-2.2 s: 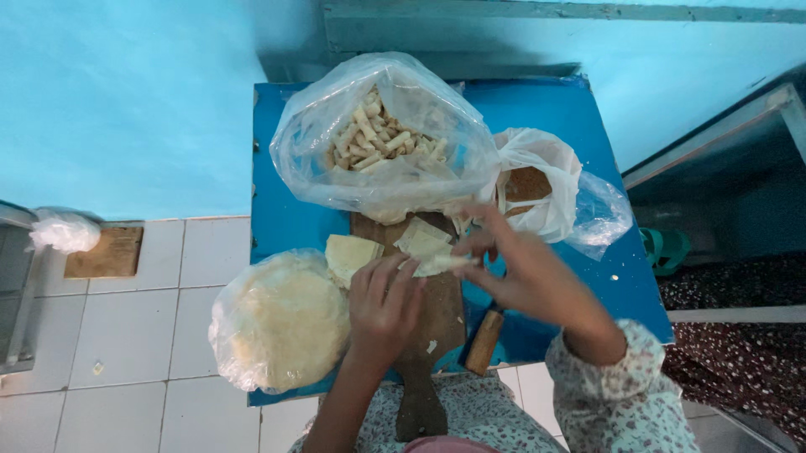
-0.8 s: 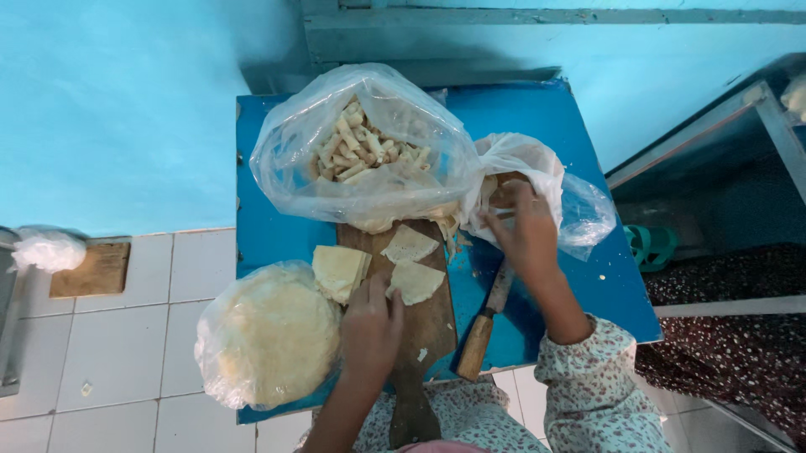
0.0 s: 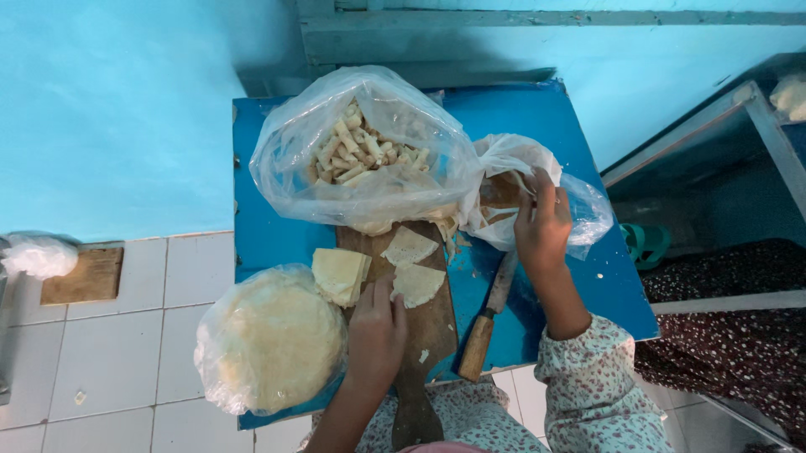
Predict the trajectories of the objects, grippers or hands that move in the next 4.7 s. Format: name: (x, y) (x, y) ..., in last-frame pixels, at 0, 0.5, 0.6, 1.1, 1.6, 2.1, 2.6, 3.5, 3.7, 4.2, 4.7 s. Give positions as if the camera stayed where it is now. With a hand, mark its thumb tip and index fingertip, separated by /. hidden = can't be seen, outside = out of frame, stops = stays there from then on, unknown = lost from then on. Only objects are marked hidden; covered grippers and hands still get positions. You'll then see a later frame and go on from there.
small white plastic spoon: (519, 184) (504, 185) (505, 186) (508, 186) (488, 245) (430, 289) (478, 248) (482, 201) stops
left hand: (399, 297)/(392, 276) (396, 296)/(387, 274) (396, 296)/(387, 275) (396, 297)/(388, 274) (394, 301)/(386, 278) (386, 297)/(375, 274) (392, 301)/(372, 268) (395, 300)/(389, 284) (406, 302)/(402, 292) (404, 303)/(403, 284) (403, 306)/(403, 284)
right hand: (525, 190)/(535, 167) (516, 185)/(530, 162) (519, 182)/(535, 159) (525, 178)/(544, 155) (527, 244)/(543, 223) (471, 296)/(473, 292) (516, 261)/(526, 262) (430, 296)/(443, 261) (429, 293)/(448, 262) (426, 293)/(444, 266) (421, 303)/(424, 289)

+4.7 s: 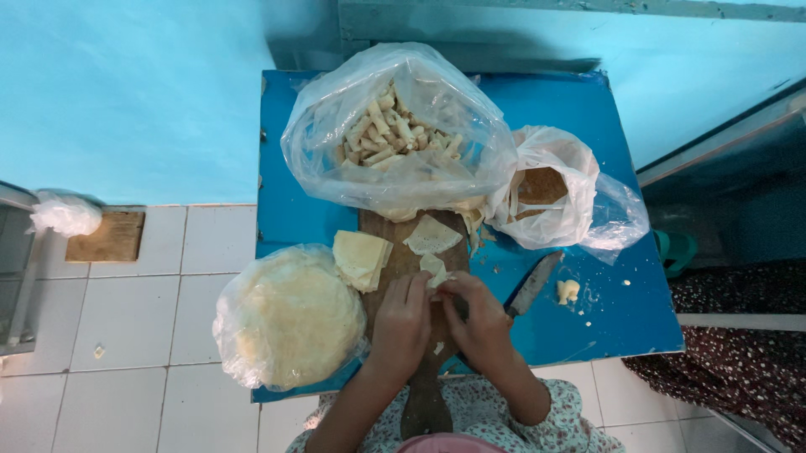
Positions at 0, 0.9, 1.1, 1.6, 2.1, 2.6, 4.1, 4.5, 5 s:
thin triangular pastry wrapper: (435, 274) (435, 273) (434, 272) (431, 273) (433, 267) (431, 267) (441, 279) (445, 192) (388, 148)
left hand: (426, 297)/(429, 276) (422, 308)/(435, 289) (426, 297)/(432, 285) (428, 300)/(428, 291) (421, 293)/(432, 276) (430, 286)/(430, 277) (434, 300)/(439, 280) (431, 294)/(416, 261) (442, 279)/(427, 250)
right hand: (445, 297)/(450, 283) (451, 305)/(450, 280) (447, 291)/(454, 258) (448, 300)/(443, 271) (450, 279)/(446, 245) (446, 283)/(444, 263) (449, 285)/(446, 236) (455, 215)/(486, 153) (521, 208)/(540, 185)

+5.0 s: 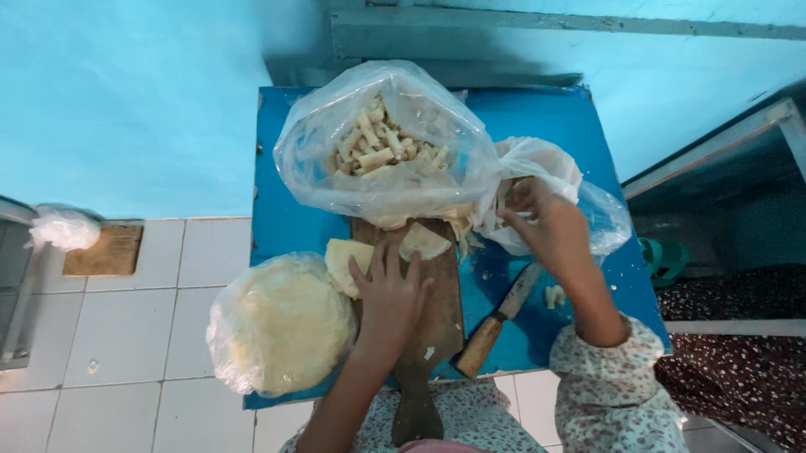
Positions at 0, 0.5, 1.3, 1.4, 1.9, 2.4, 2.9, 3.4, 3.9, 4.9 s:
small white plastic spoon: (502, 199) (524, 187) (527, 192) (528, 192) (535, 187) (523, 227) (443, 239) (434, 246) (537, 202) (500, 202)
left hand: (429, 282)/(414, 254) (419, 265)/(413, 237) (423, 246)/(420, 230) (424, 245)/(420, 230) (413, 247)/(410, 231) (408, 253)/(401, 233) (395, 248)/(390, 224) (392, 248)/(390, 223) (404, 247)/(404, 230) (404, 265)/(411, 252)
right hand: (502, 213)/(519, 191) (540, 195)/(540, 183) (532, 187)/(542, 176) (531, 187)/(543, 175) (553, 185)/(563, 176) (571, 227)/(582, 218) (473, 244)/(472, 236) (470, 271)/(453, 258) (566, 197)/(574, 177) (432, 254)/(441, 223)

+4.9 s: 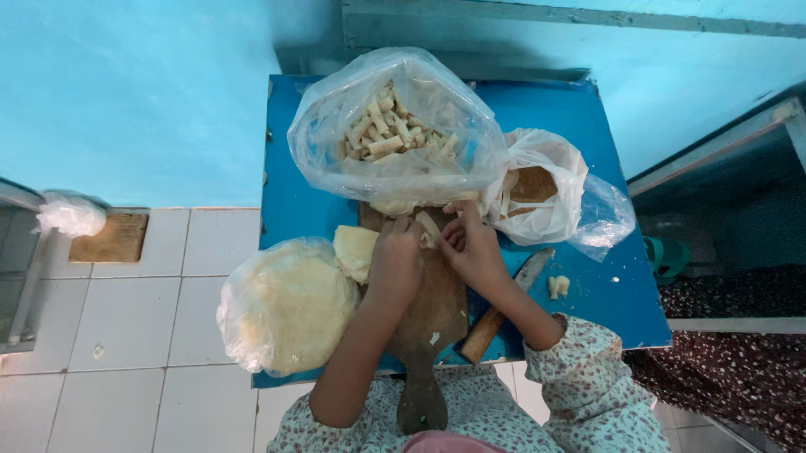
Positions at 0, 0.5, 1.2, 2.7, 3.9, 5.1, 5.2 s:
thin triangular pastry wrapper: (428, 230) (427, 229) (422, 225) (424, 217) (426, 211) (431, 204) (432, 205)
left hand: (412, 248)/(420, 236) (412, 250)/(418, 238) (411, 248)/(416, 234) (409, 243)/(415, 232) (413, 232)/(421, 222) (418, 220)/(422, 210) (421, 216)/(426, 203)
right hand: (440, 239)/(449, 208) (438, 232)/(453, 198) (422, 243)/(432, 220) (429, 242)/(434, 216) (426, 227)/(432, 206) (429, 215)/(433, 198) (433, 212)/(436, 192)

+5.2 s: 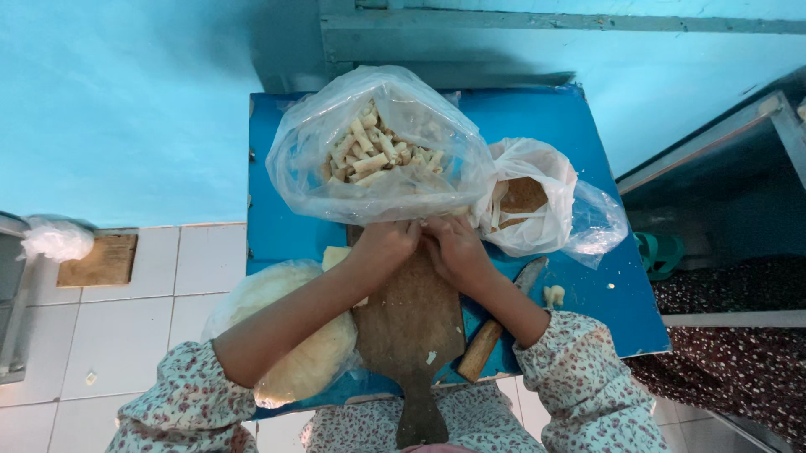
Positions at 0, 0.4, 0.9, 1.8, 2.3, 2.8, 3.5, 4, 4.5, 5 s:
thin triangular pastry wrapper: hidden hidden hidden (339, 282) (356, 272) (346, 268) (337, 272) (313, 247) (380, 321) (415, 287)
left hand: (409, 237)/(414, 224) (409, 233)/(409, 226) (380, 272)/(395, 248) (371, 171)/(368, 117) (351, 299)/(341, 280) (338, 269)/(330, 266) (335, 258)/(327, 259) (301, 218)/(296, 222) (391, 282)/(376, 237) (407, 289)/(404, 273)
right hand: (420, 235)/(422, 216) (419, 235)/(419, 220) (411, 231)/(407, 219) (446, 255)/(450, 228) (439, 268)/(441, 238) (424, 273)/(428, 246) (362, 302)/(352, 276) (371, 295)/(368, 257) (404, 296)/(410, 241) (434, 279)/(432, 232)

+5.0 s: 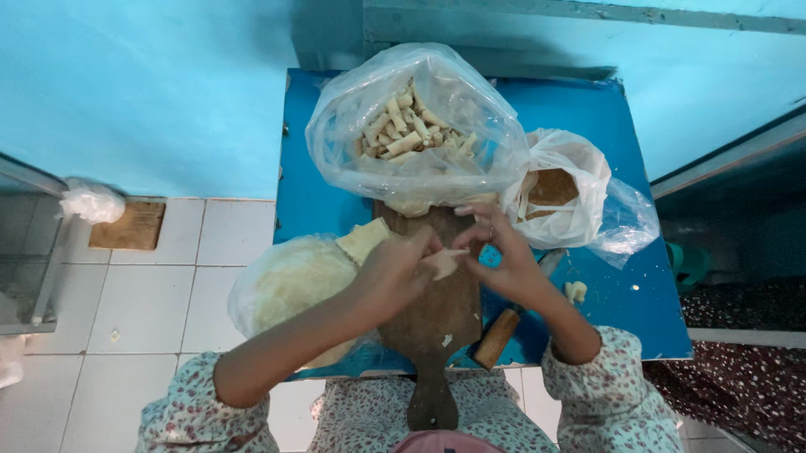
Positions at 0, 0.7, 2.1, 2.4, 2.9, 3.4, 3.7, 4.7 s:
thin triangular pastry wrapper: (445, 262) (444, 241) (433, 240) stops
thin triangular pastry wrapper: (365, 239) (365, 239) (359, 231) (341, 223) (446, 304) (426, 324) (423, 324) (439, 305)
left hand: (434, 266)/(432, 249) (417, 256)/(428, 243) (349, 211)/(345, 208) (333, 213)/(334, 209) (408, 325)/(424, 304) (411, 356)/(415, 327) (418, 357)/(414, 328) (430, 297)/(439, 266)
right hand: (460, 259)/(463, 211) (482, 255)/(463, 229) (384, 281)/(366, 265) (397, 280)/(387, 264) (475, 304)/(480, 291) (434, 356)/(436, 329) (440, 342)/(435, 315) (456, 316)/(476, 273)

